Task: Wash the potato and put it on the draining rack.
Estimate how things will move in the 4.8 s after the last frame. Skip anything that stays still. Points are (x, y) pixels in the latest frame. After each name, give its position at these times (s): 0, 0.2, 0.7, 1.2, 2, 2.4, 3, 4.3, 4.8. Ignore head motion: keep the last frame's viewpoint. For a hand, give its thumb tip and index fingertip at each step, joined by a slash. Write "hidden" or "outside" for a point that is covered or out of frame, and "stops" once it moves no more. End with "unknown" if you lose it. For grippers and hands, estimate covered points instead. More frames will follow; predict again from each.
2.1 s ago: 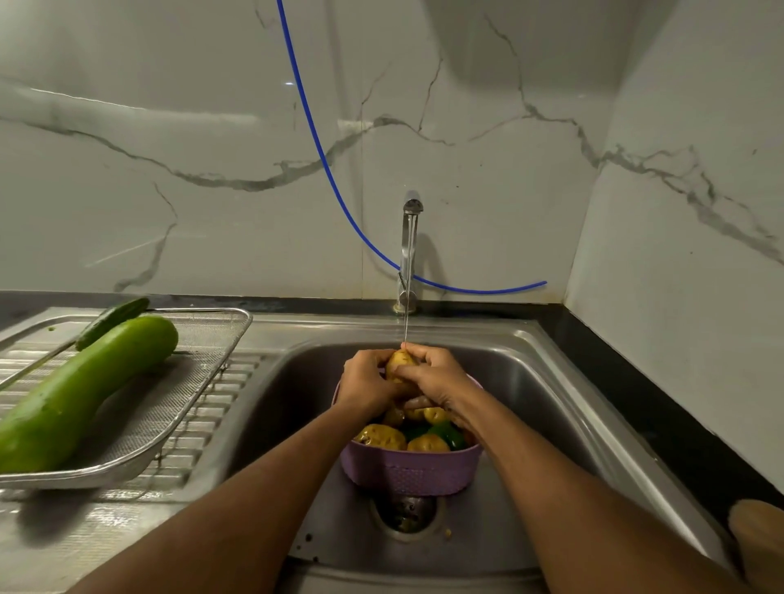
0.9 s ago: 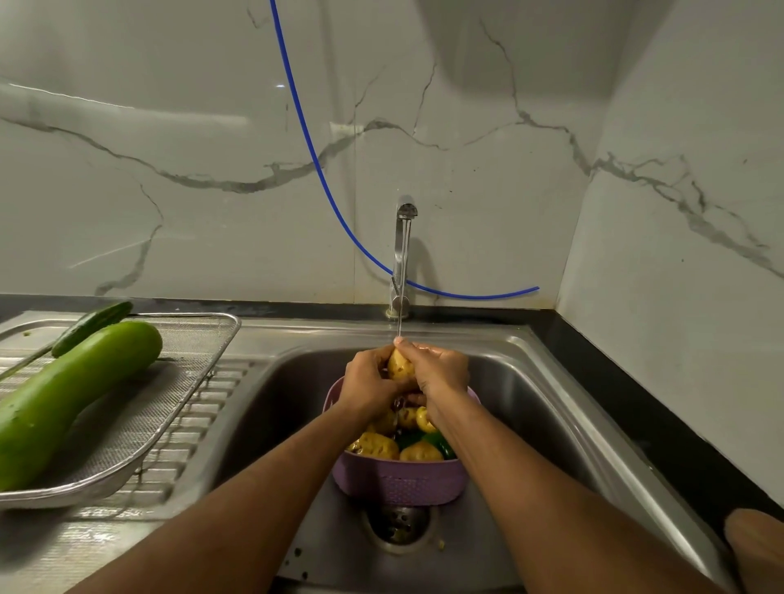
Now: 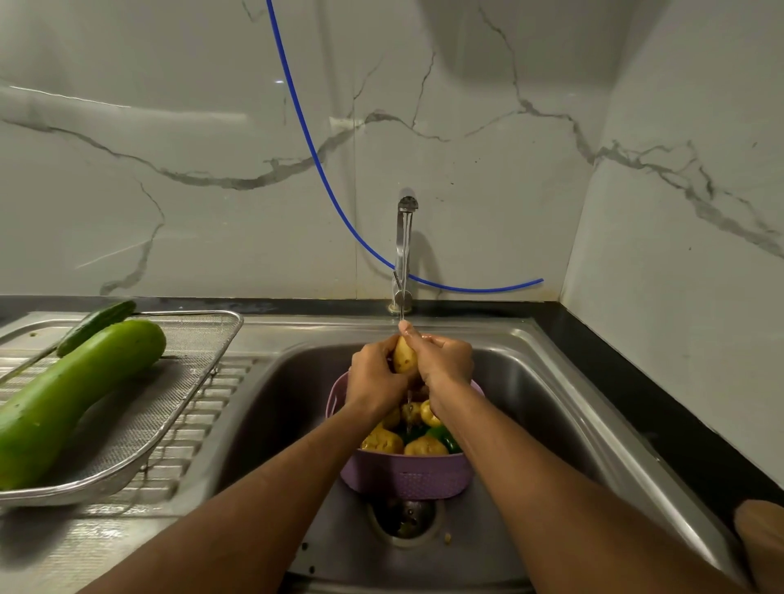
yellow potato: (405, 356) (398, 354) (410, 350) (393, 347) (397, 349) (399, 350) (394, 353) (413, 356) (399, 371)
left hand: (418, 366)/(412, 337) (416, 368)/(407, 347) (430, 373)/(416, 338) (407, 353)/(404, 347) (398, 334)/(407, 343) (387, 335)/(400, 357) (377, 328)/(382, 355) (414, 350)/(413, 346) (392, 344)/(413, 371)
right hand: (406, 323)/(412, 339) (404, 342)/(403, 340) (411, 318)/(421, 344) (404, 340)/(404, 344) (417, 326)/(408, 342) (411, 315)/(398, 352) (412, 341)/(392, 369) (433, 350)/(415, 370) (412, 346)/(394, 391)

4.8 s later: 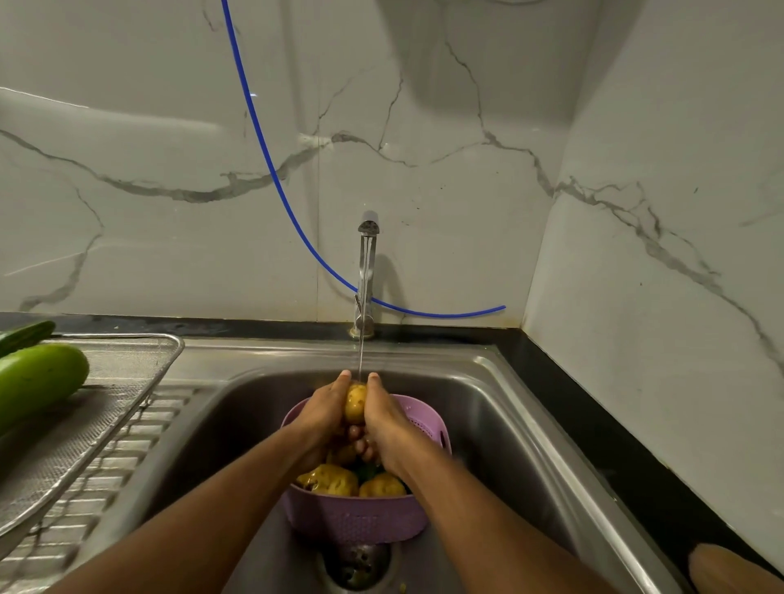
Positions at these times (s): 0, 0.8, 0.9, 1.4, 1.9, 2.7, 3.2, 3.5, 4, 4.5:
yellow potato: (356, 402) (360, 383) (361, 380) (365, 378) (371, 371) (371, 386) (376, 380) (369, 378) (376, 382) (347, 382)
left hand: (350, 374)/(371, 402) (362, 357)/(372, 370) (361, 355)/(373, 365) (367, 355)/(378, 359) (381, 371)/(378, 349) (373, 369)/(383, 357) (373, 369)/(379, 357) (365, 359)/(375, 355) (372, 371)/(378, 357) (336, 356)/(355, 361)
right hand: (372, 375)/(350, 425) (380, 362)/(360, 385) (383, 359)/(358, 384) (389, 354)/(360, 376) (392, 359)/(364, 382) (393, 366)/(368, 390) (386, 357)/(358, 384) (388, 358)/(361, 385) (398, 359)/(369, 385) (354, 352)/(353, 377)

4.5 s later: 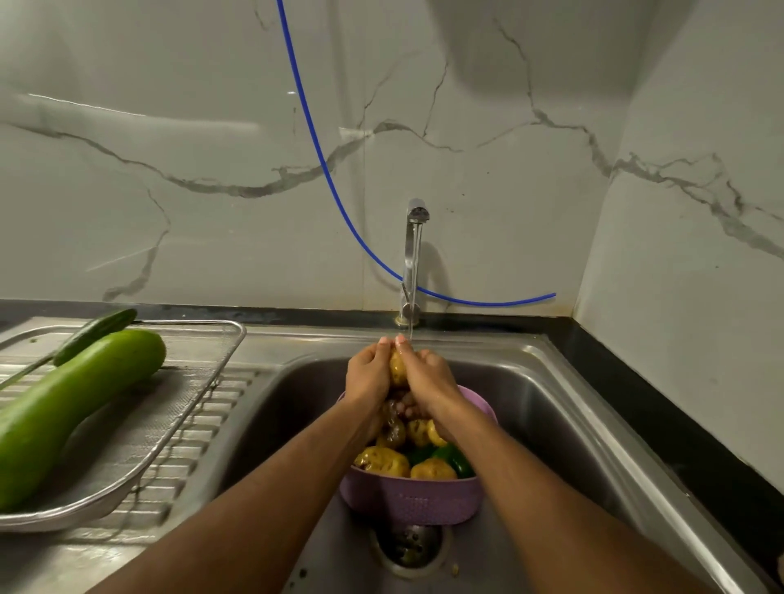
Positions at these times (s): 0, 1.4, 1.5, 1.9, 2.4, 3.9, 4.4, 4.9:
yellow potato: (397, 367) (420, 357) (419, 359) hidden hidden (394, 380) (50, 302) (15, 361)
left hand: (386, 342)/(404, 347) (418, 352)/(418, 345) (416, 353)/(421, 347) (408, 365)/(415, 359) (417, 350)/(416, 371) (402, 396)/(398, 343) (91, 312)/(68, 295) (48, 354)/(25, 363)
right hand: (404, 339)/(401, 363) (432, 346)/(396, 379) (426, 345)/(395, 372) (420, 359)/(409, 359) (433, 341)/(436, 380) (431, 359)/(422, 368) (421, 386)/(418, 379) (420, 392)/(415, 381)

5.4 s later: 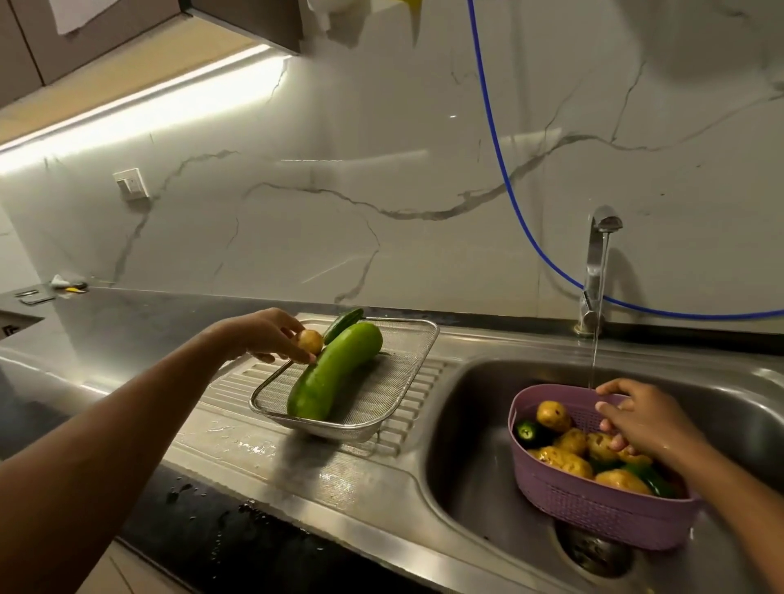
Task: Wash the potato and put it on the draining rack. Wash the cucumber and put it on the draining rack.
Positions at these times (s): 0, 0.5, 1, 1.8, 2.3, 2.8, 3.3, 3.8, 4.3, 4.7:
short dark green cucumber: (532, 432) (532, 432) (532, 432) hidden hidden (587, 406) (607, 373) (605, 398) (598, 394) (604, 394)
left hand: (308, 362)/(306, 336) (312, 353)/(315, 322) (492, 338)/(490, 323) (578, 424)/(579, 420) (532, 422)/(536, 413) (579, 374)/(568, 368) (589, 368)/(594, 385) (590, 369)/(601, 393) (587, 368)/(601, 389) (591, 367)/(609, 387)
right hand: (603, 408)/(597, 395) (601, 411)/(596, 397) (614, 400)/(609, 398) (617, 425)/(610, 429) (607, 443)/(608, 447) (587, 377)/(578, 382) (595, 374)/(586, 369) (601, 369)/(598, 366) (599, 377)/(582, 377) (606, 374)/(589, 379)

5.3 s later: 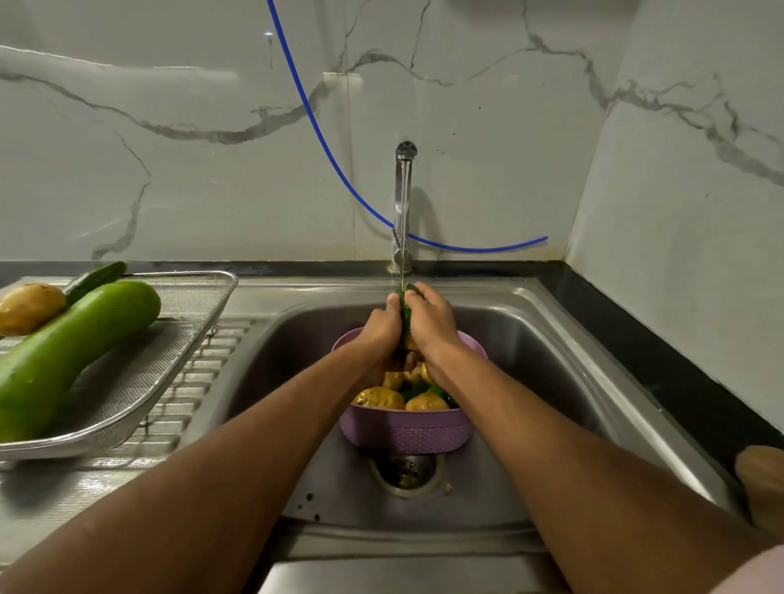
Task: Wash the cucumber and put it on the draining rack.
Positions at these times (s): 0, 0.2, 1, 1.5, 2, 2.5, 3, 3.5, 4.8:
left hand: (393, 295)/(416, 322) (399, 292)/(424, 334) (386, 287)/(416, 310) (400, 284)/(419, 315) (387, 283)/(409, 309) (399, 282)/(401, 306) (387, 307)/(396, 322) (388, 292)/(392, 305) (398, 283)/(396, 301)
right hand: (407, 293)/(402, 289) (406, 296)/(398, 298) (406, 285)/(392, 291) (419, 287)/(402, 299) (404, 292)/(387, 301) (414, 285)/(397, 299) (390, 310)/(385, 315) (399, 300)/(380, 307) (404, 300)/(386, 314)

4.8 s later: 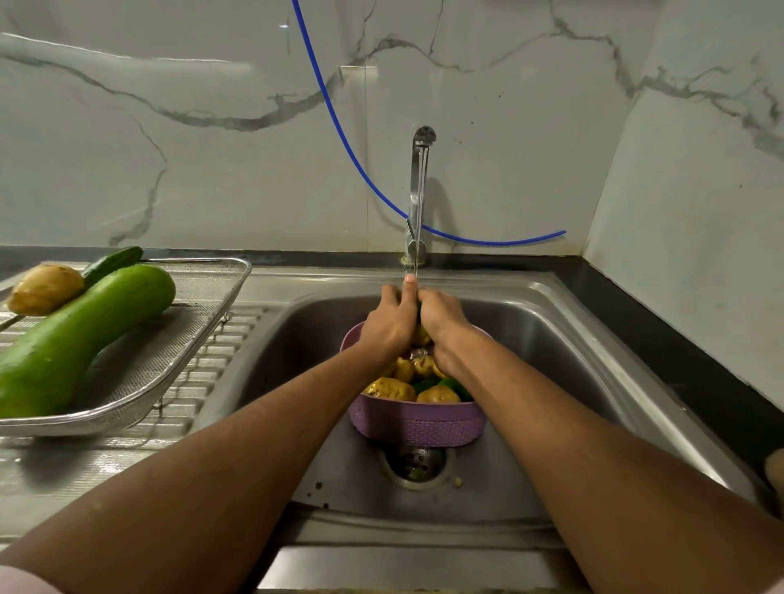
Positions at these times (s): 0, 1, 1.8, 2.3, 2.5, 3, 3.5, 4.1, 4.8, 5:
short dark green cucumber: (420, 326) (427, 306) (427, 287) (421, 303) (416, 301) (410, 308) stops
left hand: (412, 274)/(409, 292) (412, 279)/(416, 290) (422, 276)/(427, 283) (422, 267)/(429, 270) (421, 269)/(434, 278) (416, 281)/(423, 288) (409, 282)/(419, 290) (386, 285)/(381, 300) (390, 283)/(415, 306) (388, 284)/(412, 306)
right hand: (418, 291)/(399, 305) (426, 282)/(407, 301) (386, 321)/(412, 289) (437, 265)/(409, 293) (433, 269)/(406, 296) (427, 273)/(416, 315) (428, 274)/(418, 316) (401, 294)/(395, 295) stops

